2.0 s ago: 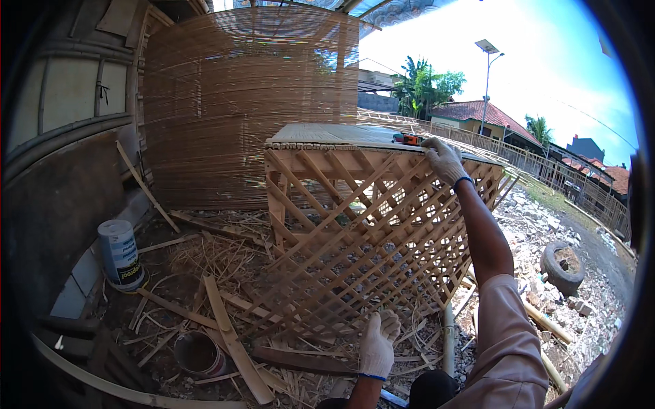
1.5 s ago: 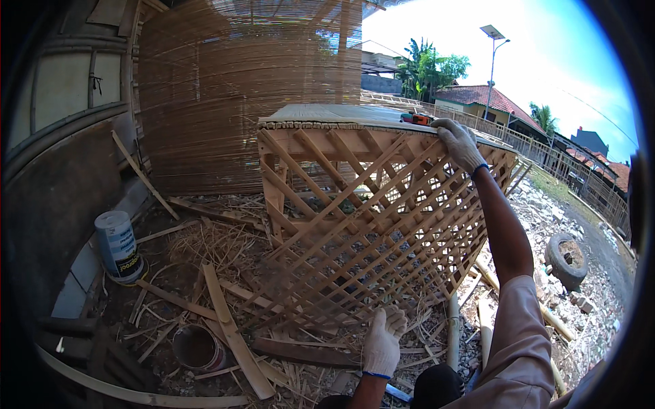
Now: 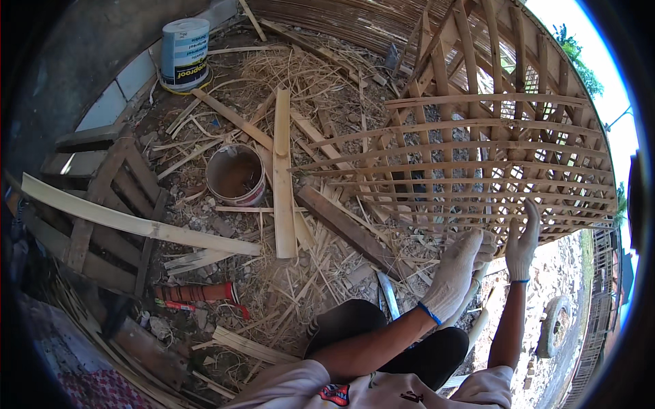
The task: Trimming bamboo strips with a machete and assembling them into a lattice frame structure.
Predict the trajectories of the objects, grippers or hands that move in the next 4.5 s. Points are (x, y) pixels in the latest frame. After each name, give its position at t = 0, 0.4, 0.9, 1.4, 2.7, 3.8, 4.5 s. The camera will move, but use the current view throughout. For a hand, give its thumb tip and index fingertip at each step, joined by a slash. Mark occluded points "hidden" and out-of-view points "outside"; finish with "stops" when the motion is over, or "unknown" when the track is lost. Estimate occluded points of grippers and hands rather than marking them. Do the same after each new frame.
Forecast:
wide split bamboo strip: (143, 228) (143, 228) (143, 228) (143, 228) (160, 227) (396, 206) (404, 221)
machete with black handle: (390, 300) (390, 300) (390, 300) (390, 300) (397, 299) (378, 243) (356, 246)
left hand: (474, 234)/(487, 242) (495, 252)/(506, 263) (491, 247)/(503, 257) (481, 232)/(494, 250) (33, 245)/(95, 138) (454, 188)/(420, 109) (496, 223)/(451, 142)
right hand: (517, 220)/(526, 202) (429, 350)/(428, 342) (440, 339)/(441, 330) (442, 321)/(446, 312) (404, 341)/(401, 341) (406, 313)/(409, 297) (409, 316)/(412, 297)

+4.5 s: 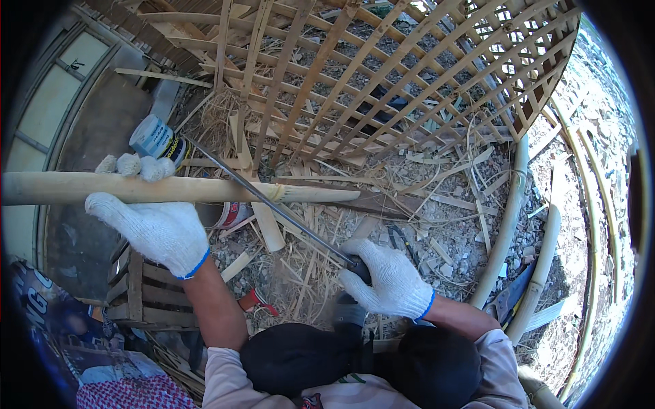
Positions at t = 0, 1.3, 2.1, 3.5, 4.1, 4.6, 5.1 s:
wide split bamboo strip: (210, 190) (214, 220) (225, 209) (213, 193) (228, 188) (217, 179) (220, 177)
machete with black handle: (287, 217) (301, 225) (286, 211) (226, 205) (279, 210) (259, 207) (250, 193)
left hand: (84, 211)/(111, 160) (70, 242)/(72, 197) (57, 226)/(58, 174) (57, 155)/(66, 149) (53, 144)/(69, 132) (62, 125)/(77, 112) (61, 129)/(73, 118)
right hand: (344, 276)/(348, 248) (341, 270)/(349, 255) (337, 254)/(338, 248) (321, 254)/(322, 243) (333, 253)/(338, 245) (335, 257)/(332, 247) (336, 245)/(339, 238)

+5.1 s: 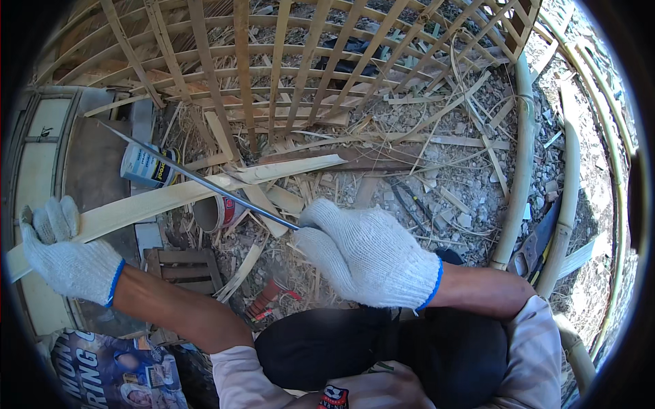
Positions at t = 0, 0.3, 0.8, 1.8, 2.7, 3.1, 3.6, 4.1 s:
wide split bamboo strip: (182, 194) (183, 194) (191, 198) (199, 189) (208, 196) (207, 196) (206, 199) (212, 191)
machete with black handle: (225, 193) (272, 180) (295, 189) (260, 176) (323, 177) (322, 168) (338, 172) (315, 176)
left hand: (32, 227)/(38, 210) (29, 231)/(35, 206) (31, 231)/(35, 206) (24, 239)/(30, 231) (27, 261)/(41, 237) (37, 250)/(38, 226) (41, 239)/(38, 226) (42, 227)/(37, 220)
right hand: (310, 241)/(316, 228) (323, 212)/(332, 208) (325, 212)/(336, 208) (310, 203)/(329, 195) (343, 200)/(353, 197) (361, 191)/(374, 191) (368, 195)/(376, 193) (358, 199)/(369, 196)

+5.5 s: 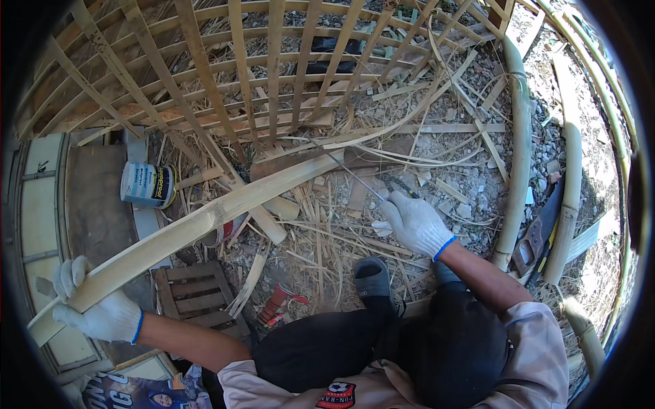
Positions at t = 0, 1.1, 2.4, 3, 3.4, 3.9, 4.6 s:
wide split bamboo strip: (194, 224) (199, 226) (202, 221) (181, 229) (177, 230) (182, 224) (181, 223)
machete with black handle: (356, 178) (299, 198) (368, 173) (272, 190) (227, 228) (241, 216) (245, 210)
left hand: (52, 304)/(57, 292) (49, 316)/(65, 304) (45, 316)/(55, 299) (57, 318)/(60, 283) (55, 320)/(59, 296) (46, 315)/(58, 303) (37, 304)/(56, 296)
right hand: (385, 208)/(389, 204) (349, 230)/(363, 225) (387, 195)/(391, 191) (337, 225)/(347, 225) (299, 259)/(309, 248) (310, 247)/(325, 237) (315, 245)/(323, 236)

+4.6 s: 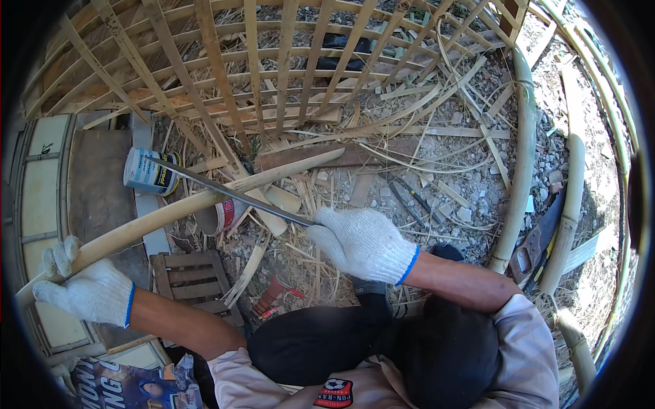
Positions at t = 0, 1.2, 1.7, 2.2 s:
wide split bamboo strip: (182, 209) (198, 224) (287, 236) (324, 199)
machete with black handle: (246, 198) (371, 169) (372, 182) (372, 182)
left hand: (35, 283)/(54, 275) (73, 297)/(82, 282) (183, 294)/(188, 284) (337, 216)/(324, 173)
right hand: (314, 236)/(322, 227) (395, 189)/(405, 186) (357, 187)/(340, 182) (357, 178)/(346, 170)

